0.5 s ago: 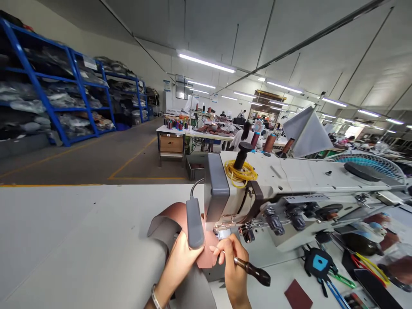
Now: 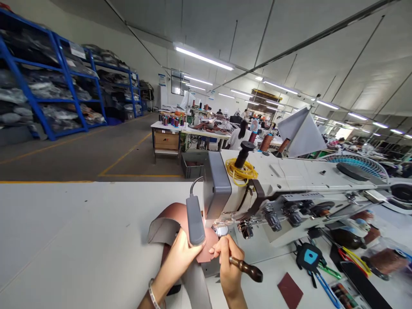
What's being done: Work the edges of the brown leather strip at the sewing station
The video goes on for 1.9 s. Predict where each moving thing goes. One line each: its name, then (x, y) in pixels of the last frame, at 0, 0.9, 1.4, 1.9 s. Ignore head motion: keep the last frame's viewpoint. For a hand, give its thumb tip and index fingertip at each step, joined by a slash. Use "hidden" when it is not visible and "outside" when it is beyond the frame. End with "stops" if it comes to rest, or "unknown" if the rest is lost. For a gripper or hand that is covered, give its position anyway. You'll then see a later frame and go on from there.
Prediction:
awl with dark wooden handle: (243, 266) (236, 261) (234, 261) (237, 266)
right hand: (223, 239)/(216, 255) (218, 236)/(215, 252) (215, 235)/(214, 251) (218, 239)/(213, 256)

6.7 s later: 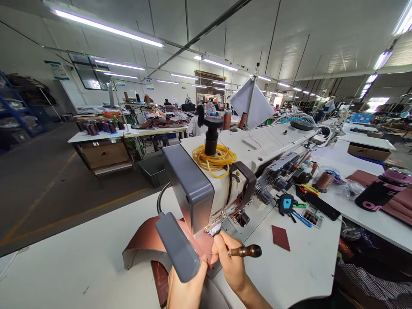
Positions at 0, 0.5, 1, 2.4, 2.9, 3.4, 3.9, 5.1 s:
brown leather strip: (196, 244) (198, 243) (199, 243) (271, 268) (280, 271) stops
awl with dark wooden handle: (241, 251) (244, 255) (241, 263) (357, 305) (376, 305) (377, 308) outside outside
left hand: (205, 250)/(203, 259) (205, 251)/(198, 251) (204, 250)/(198, 247) (305, 296)/(286, 271) (317, 304)/(295, 278) (310, 302)/(290, 280) (317, 304)/(294, 281) (318, 306)/(296, 283)
right hand: (217, 237)/(216, 258) (218, 237)/(215, 258) (215, 241)/(216, 261) (309, 272)/(319, 305) (329, 275)/(332, 306) (329, 278)/outside (324, 283)/outside (324, 283)/outside

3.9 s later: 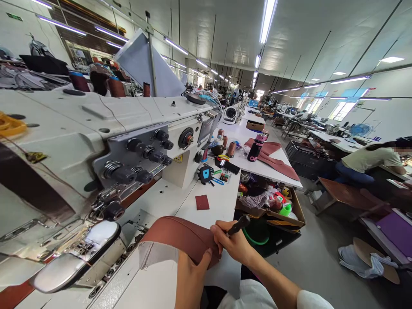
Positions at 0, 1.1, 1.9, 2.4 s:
brown leather strip: (183, 238) (183, 239) (152, 246) (139, 247)
awl with dark wooden handle: (236, 227) (235, 227) (210, 217) (199, 220)
right hand: (210, 226)/(219, 245) (210, 226)/(219, 243) (187, 217)/(189, 239) (172, 222)/(176, 243)

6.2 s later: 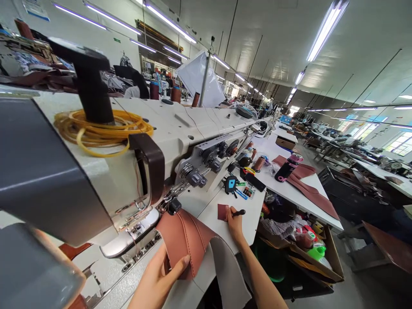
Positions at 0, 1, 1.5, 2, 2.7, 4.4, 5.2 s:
awl with dark wooden handle: (238, 214) (238, 214) (236, 255) (231, 257) hidden (227, 260) (227, 259)
left hand: (189, 249)/(185, 237) (191, 252)/(188, 238) (190, 252)/(188, 246) (190, 256)/(189, 246) (192, 255)/(190, 244) (194, 256)/(190, 235) (192, 256)/(189, 241)
right hand: (227, 206)/(227, 216) (228, 206)/(228, 216) (212, 237)/(213, 259) (201, 244)/(205, 264) unknown

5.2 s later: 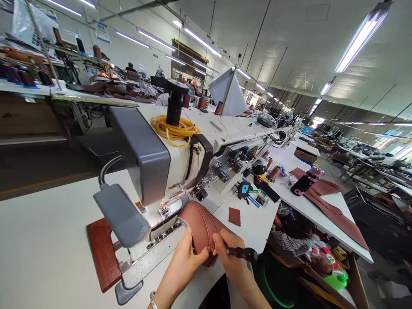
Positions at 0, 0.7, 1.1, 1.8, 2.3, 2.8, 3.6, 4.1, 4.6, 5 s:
brown leather strip: (204, 229) (202, 234) (195, 234) stops
awl with dark wooden handle: (239, 252) (249, 261) (239, 259) (233, 259) (231, 266) stops
left hand: (208, 243)/(205, 230) (206, 247)/(207, 222) (199, 251)/(202, 224) stops
right hand: (214, 235)/(220, 252) (229, 230)/(216, 233) (222, 235)/(209, 235) (214, 238)/(208, 236) (208, 240)/(205, 233) stops

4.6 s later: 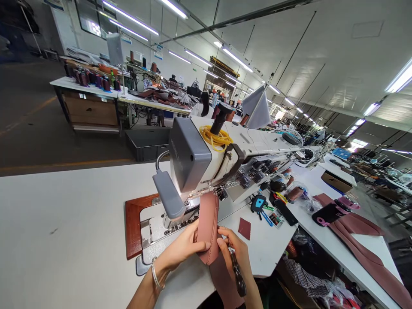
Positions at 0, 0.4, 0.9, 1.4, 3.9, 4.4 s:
left hand: (210, 247)/(216, 224) (211, 247)/(216, 225) (214, 243)/(215, 222) (214, 238)/(216, 220) unknown
right hand: (220, 239)/(215, 233) (221, 239)/(215, 234) (220, 239)/(215, 234) (220, 239)/(215, 231) (270, 193)/(269, 192) unknown

